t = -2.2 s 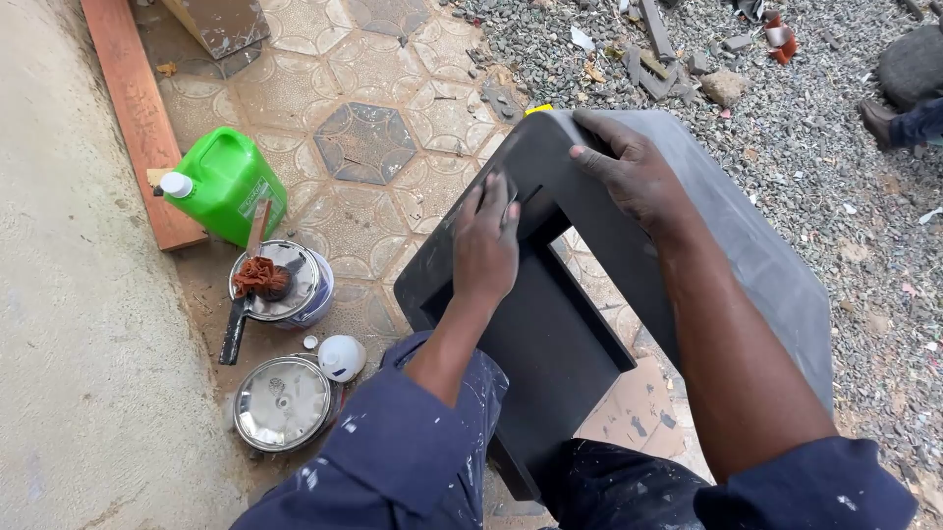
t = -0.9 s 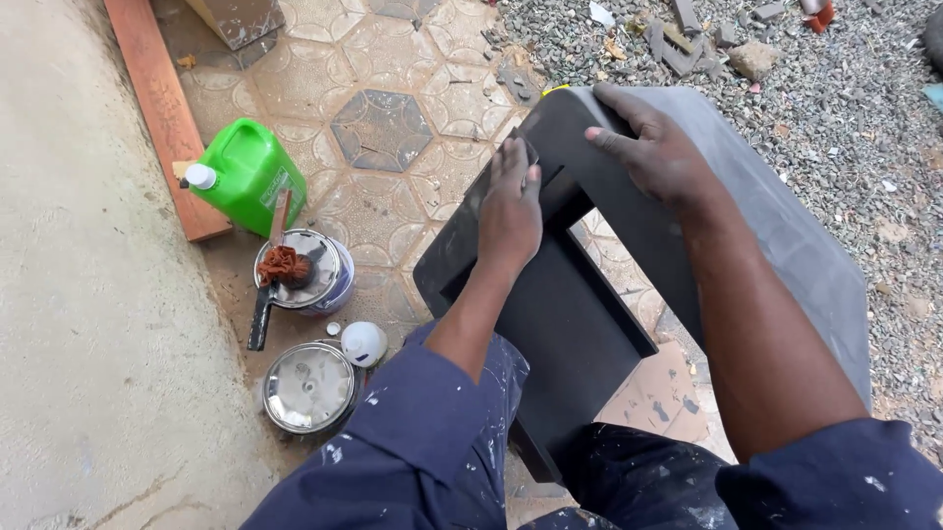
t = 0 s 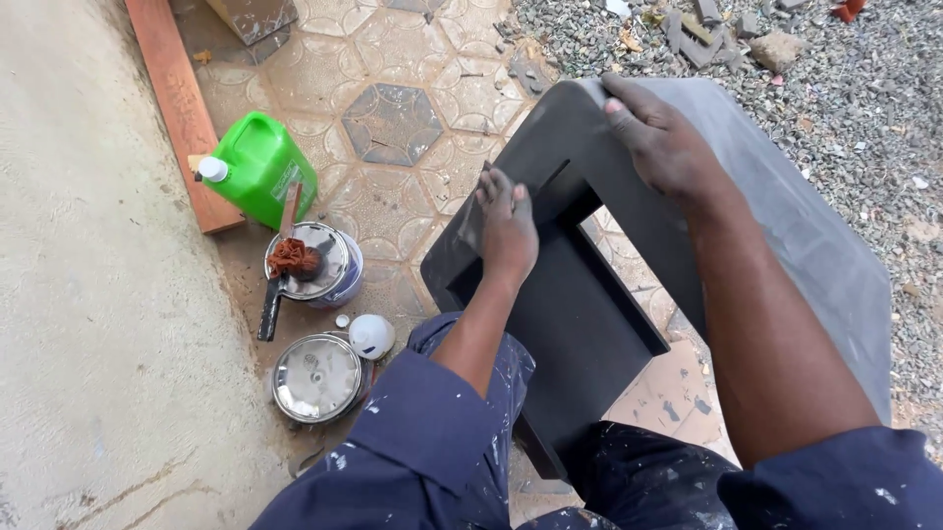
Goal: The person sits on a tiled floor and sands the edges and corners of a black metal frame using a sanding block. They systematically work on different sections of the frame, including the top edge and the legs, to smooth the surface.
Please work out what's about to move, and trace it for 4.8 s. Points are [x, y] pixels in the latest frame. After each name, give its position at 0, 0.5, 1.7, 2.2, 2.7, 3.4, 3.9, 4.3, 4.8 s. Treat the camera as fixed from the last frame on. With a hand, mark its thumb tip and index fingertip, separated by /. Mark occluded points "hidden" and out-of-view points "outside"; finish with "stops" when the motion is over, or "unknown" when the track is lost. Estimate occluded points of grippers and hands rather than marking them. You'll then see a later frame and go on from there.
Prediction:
black C-shaped metal frame: [622, 199] [623, 197] [628, 189] [606, 176] [588, 173] [582, 156] [525, 200] [526, 213] [527, 201]
folded dark gray sandpaper: [491, 194] [524, 173] [503, 183] [494, 150] [505, 160] [521, 148] [574, 140] [578, 139] [603, 138]
left hand: [519, 191]/[493, 171] [560, 173]/[542, 140] [553, 174]/[504, 149] [522, 136]/[518, 120] [513, 128]/[475, 152] [499, 138]/[510, 146] [524, 139]/[510, 119] [504, 202]/[500, 138] [520, 217]/[501, 154]
right hand: [611, 110]/[607, 81] [635, 80]/[623, 60] [650, 78]/[635, 61] [596, 113]/[616, 73] [554, 100]/[579, 60] [588, 93]/[598, 36] [580, 106]/[602, 105] [597, 99]/[619, 57] [560, 169]/[604, 102]

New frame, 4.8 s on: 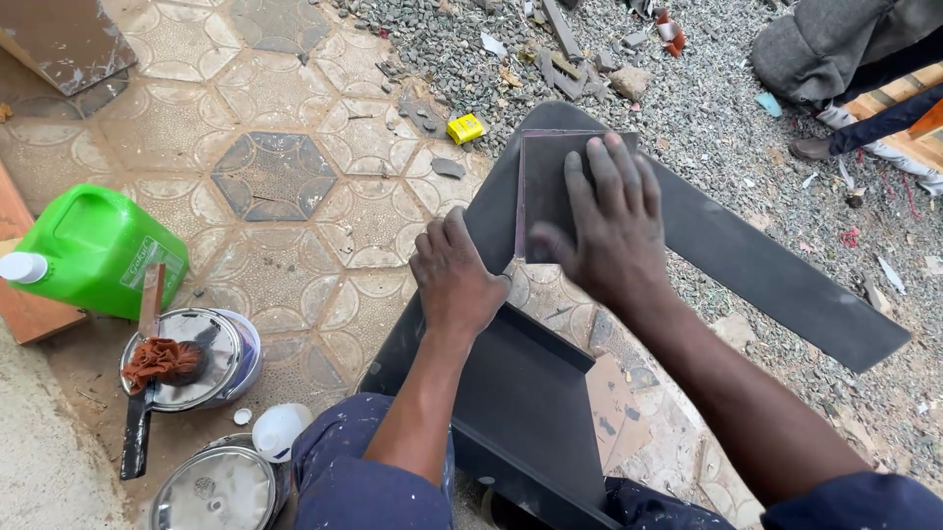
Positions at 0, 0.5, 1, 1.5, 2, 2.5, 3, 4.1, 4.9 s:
black C-shaped metal frame: [494, 258] [486, 252] [492, 234] [498, 266] [496, 262] [501, 261] [505, 250] [502, 244] [501, 243]
folded dark gray sandpaper: [572, 194] [591, 157] [616, 102] [528, 227] [564, 207] [638, 186] [618, 155] [601, 126] [592, 132]
left hand: [489, 275]/[458, 210] [421, 182]/[474, 194] [431, 176]/[484, 191] [472, 188]/[479, 206] [498, 205]/[490, 212] [499, 210]/[478, 236] [528, 266]/[483, 213] [537, 261]/[480, 210] [528, 264]/[478, 215]
right hand: [531, 228]/[569, 159] [597, 198]/[563, 143] [618, 136]/[598, 77] [487, 293]/[502, 215] [572, 259]/[536, 192] [616, 229]/[597, 170] [573, 173]/[562, 134] [582, 164]/[565, 120] [557, 170]/[547, 141]

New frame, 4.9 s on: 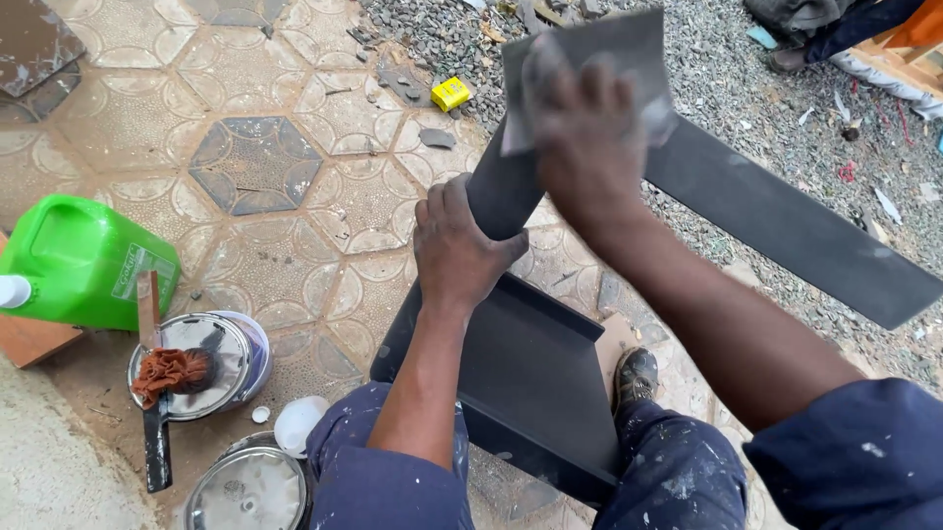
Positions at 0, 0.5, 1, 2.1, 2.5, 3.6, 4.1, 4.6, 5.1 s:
black C-shaped metal frame: [494, 213] [495, 217] [485, 238] [473, 233] [466, 236] [486, 221] [502, 195] [500, 183] [502, 191]
folded dark gray sandpaper: [586, 82] [614, 94] [582, 128] [575, 122] [548, 133] [623, 185] [518, 247] [539, 184] [492, 293]
left hand: [524, 234]/[467, 185] [423, 169]/[447, 157] [385, 166]/[435, 174] [373, 151]/[412, 196] [364, 151]/[416, 205] [478, 200]/[458, 183] [506, 189]/[474, 167] [498, 190]/[474, 176] [501, 192]/[477, 184]
right hand: [548, 130]/[535, 97] [578, 122]/[563, 66] [553, 165]/[530, 113] [558, 164]/[522, 115] [546, 160]/[516, 125] [622, 262]/[650, 159] [485, 299]/[522, 214] [521, 206]/[570, 154] [474, 319]/[505, 249]

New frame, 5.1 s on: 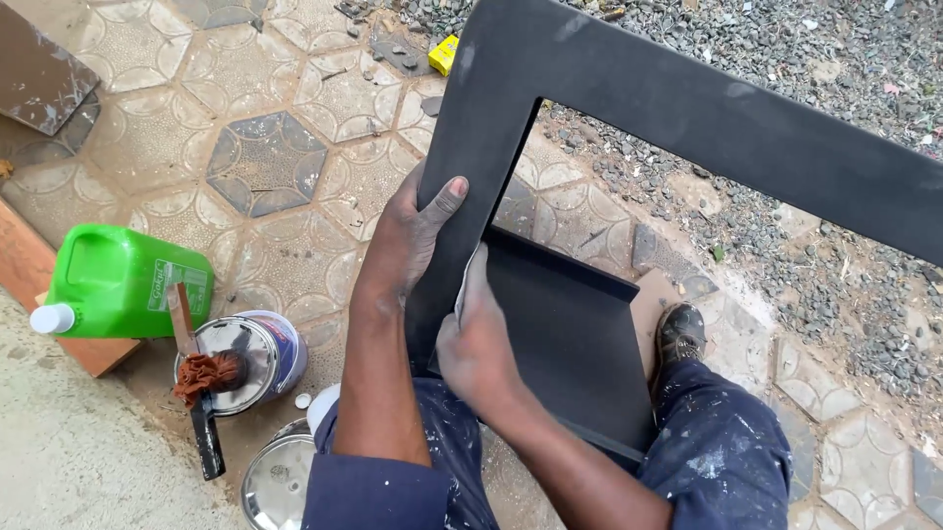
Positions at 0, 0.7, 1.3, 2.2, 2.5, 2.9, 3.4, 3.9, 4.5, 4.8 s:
folded dark gray sandpaper: [467, 287] [485, 278] [489, 277] [510, 202] [514, 187] [515, 187] [494, 226] [472, 309] [535, 193] [491, 263]
left hand: [466, 173]/[451, 164] [476, 175]/[455, 160] [482, 173]/[456, 202] [480, 170]/[458, 196] [479, 167]/[456, 196] [479, 165]/[456, 188] [474, 168]/[455, 176] [454, 155]/[447, 154] [453, 160]/[444, 164] [449, 163]/[445, 160]
right hand: [449, 319]/[477, 236] [467, 315]/[498, 231] [509, 255]/[479, 243] [521, 186]/[533, 111] [520, 174]/[515, 110] [509, 158]/[483, 136] [482, 224]/[511, 126] [447, 336]/[468, 265] [546, 206]/[541, 196] [500, 239]/[458, 251]

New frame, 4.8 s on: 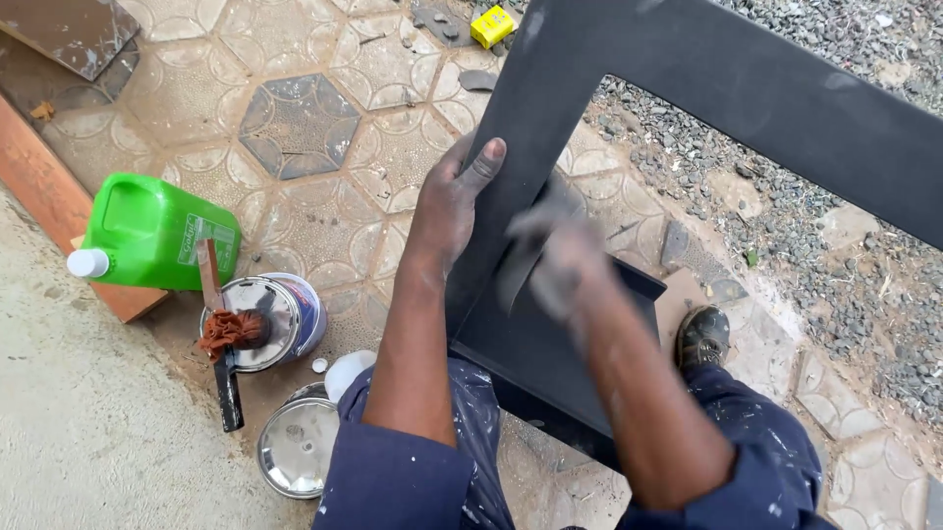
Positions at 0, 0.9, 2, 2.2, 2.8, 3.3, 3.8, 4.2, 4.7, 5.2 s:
black C-shaped metal frame: [523, 155] [525, 159] [546, 124] [544, 126] [516, 162] [525, 154] [529, 151] [531, 137] [526, 150] [527, 125]
folded dark gray sandpaper: [533, 243] [667, 28] [521, 234] [512, 241] [542, 126] [536, 100] [539, 86] [536, 120] [558, 82] [507, 137]
left hand: [505, 131]/[496, 129] [479, 148]/[487, 135] [409, 164]/[478, 172] [439, 172]/[475, 182] [461, 176]/[476, 170] [479, 176]/[482, 174] [481, 211]/[485, 176] [446, 164]/[484, 169] [448, 157]/[484, 170] [459, 146]/[475, 171]
right hand: [545, 218]/[500, 227] [594, 91]/outside [496, 275]/[460, 247] [502, 288]/[460, 259] [504, 139]/[538, 117] [521, 127]/[551, 113] [528, 116]/[557, 98] [524, 130]/[554, 122] [523, 117]/[562, 88] [491, 165]/[519, 152]

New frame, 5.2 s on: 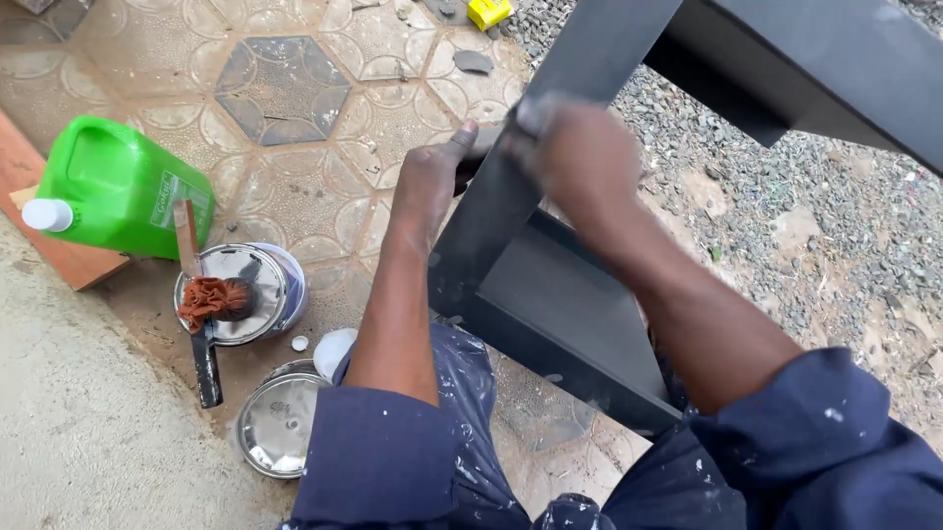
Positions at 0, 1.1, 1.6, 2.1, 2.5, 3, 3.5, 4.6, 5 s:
black C-shaped metal frame: [553, 110] [580, 109] [584, 103] [582, 104] [564, 115] [556, 109] [568, 98] [583, 92] [570, 109]
folded dark gray sandpaper: [530, 121] [543, 219] [560, 181] [543, 203] [496, 256] [503, 242] [486, 259] [475, 234] [475, 215]
left hand: [488, 122]/[492, 151] [435, 112]/[484, 149] [421, 111]/[486, 151] [414, 106]/[475, 156] [411, 108]/[470, 151] [458, 198]/[445, 196] [543, 249]/[465, 223] [528, 236]/[439, 219] [512, 247]/[454, 211]
right hand: [513, 146]/[538, 137] [516, 239]/[489, 190] [544, 222]/[507, 167] [548, 241]/[500, 224] [492, 309]/[445, 284] [506, 319]/[478, 294] [529, 339]/[548, 320] [539, 324]/[564, 305] [553, 329]/[587, 298]

